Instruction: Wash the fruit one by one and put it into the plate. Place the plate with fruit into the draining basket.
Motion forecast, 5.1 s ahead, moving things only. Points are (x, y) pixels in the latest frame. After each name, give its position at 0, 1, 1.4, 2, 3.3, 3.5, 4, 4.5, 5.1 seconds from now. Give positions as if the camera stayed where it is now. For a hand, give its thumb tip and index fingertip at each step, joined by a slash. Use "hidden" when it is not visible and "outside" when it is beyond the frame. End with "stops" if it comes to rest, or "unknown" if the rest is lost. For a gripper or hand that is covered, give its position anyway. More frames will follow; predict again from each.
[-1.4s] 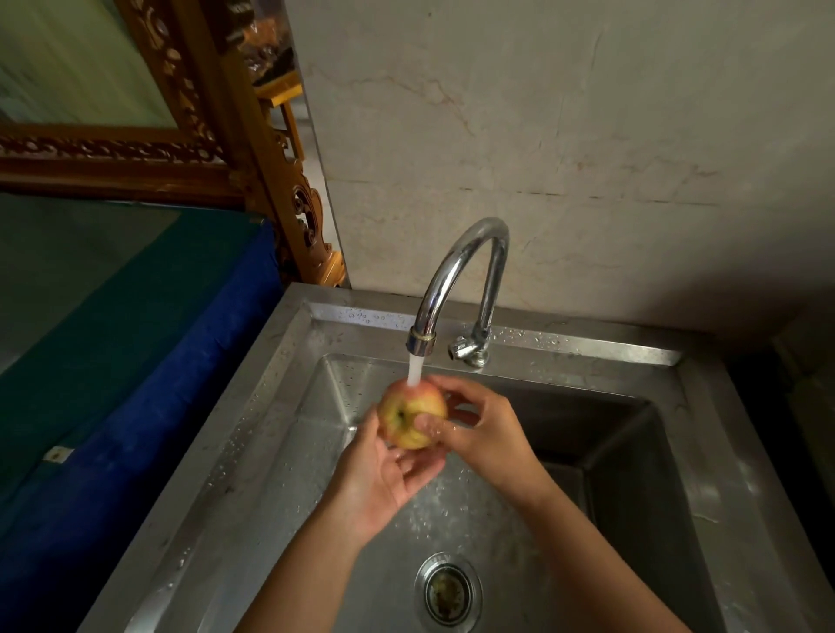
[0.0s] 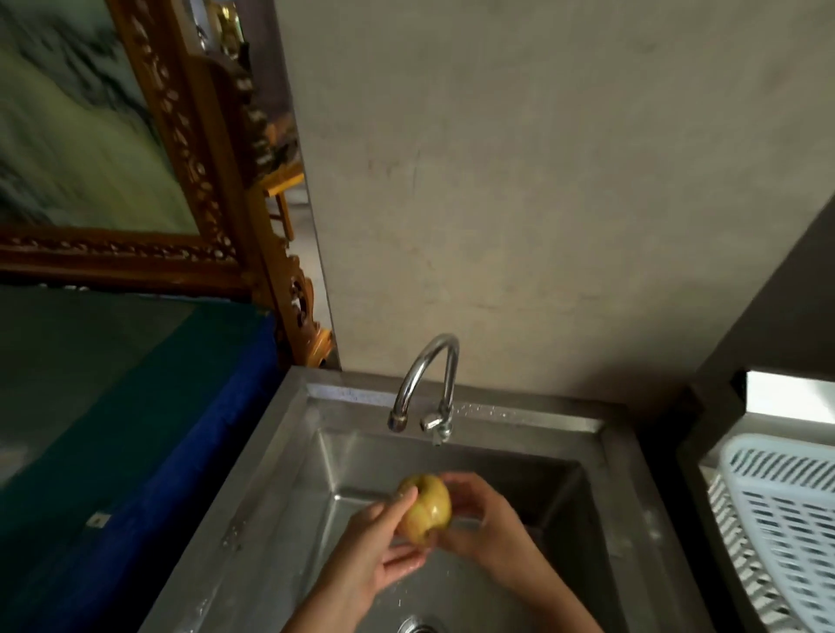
red-yellow apple: (423, 509) outside hidden outside outside outside outside outside outside
left hand: (416, 492)/(418, 503) outside unknown
right hand: (424, 547)/(433, 485) outside unknown

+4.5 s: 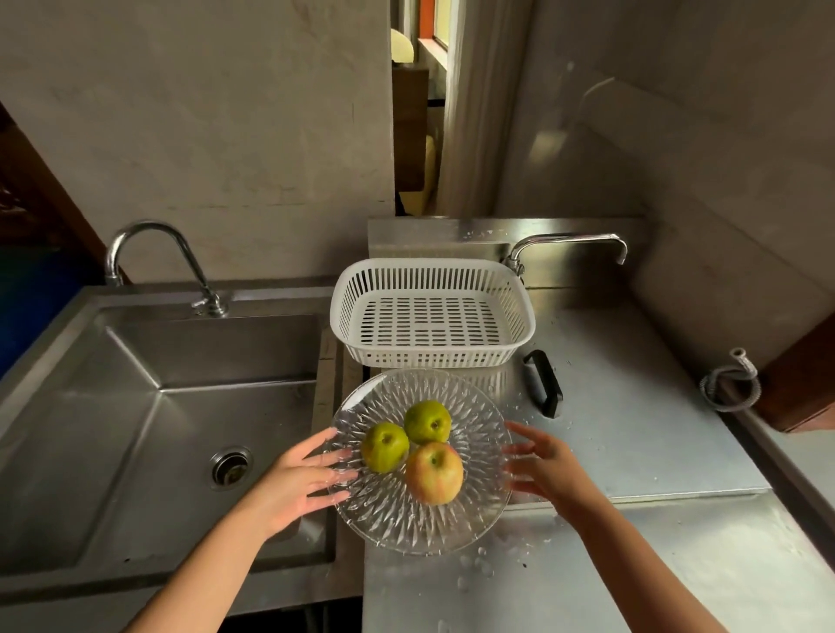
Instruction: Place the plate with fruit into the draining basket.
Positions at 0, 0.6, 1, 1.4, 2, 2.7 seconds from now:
red-yellow apple: (434, 474) (446, 332) (447, 289) (441, 305) (438, 313) (438, 312)
clear glass plate: (421, 461) (434, 330) (438, 288) (433, 302) (432, 311) (430, 309)
small green fruit: (385, 446) (394, 308) (405, 271) (404, 287) (403, 296) (403, 295)
small green fruit: (428, 423) (439, 289) (443, 257) (437, 275) (434, 284) (435, 283)
left hand: (338, 479)/(342, 429) (343, 337)/(352, 300) (364, 297)/(368, 271) (368, 309)/(371, 286) (367, 315)/(371, 293) (371, 306)/(367, 295)
right hand: (513, 471)/(502, 424) (525, 333)/(514, 296) (513, 290)/(505, 265) (497, 305)/(493, 282) (493, 309)/(489, 291) (489, 317)/(487, 293)

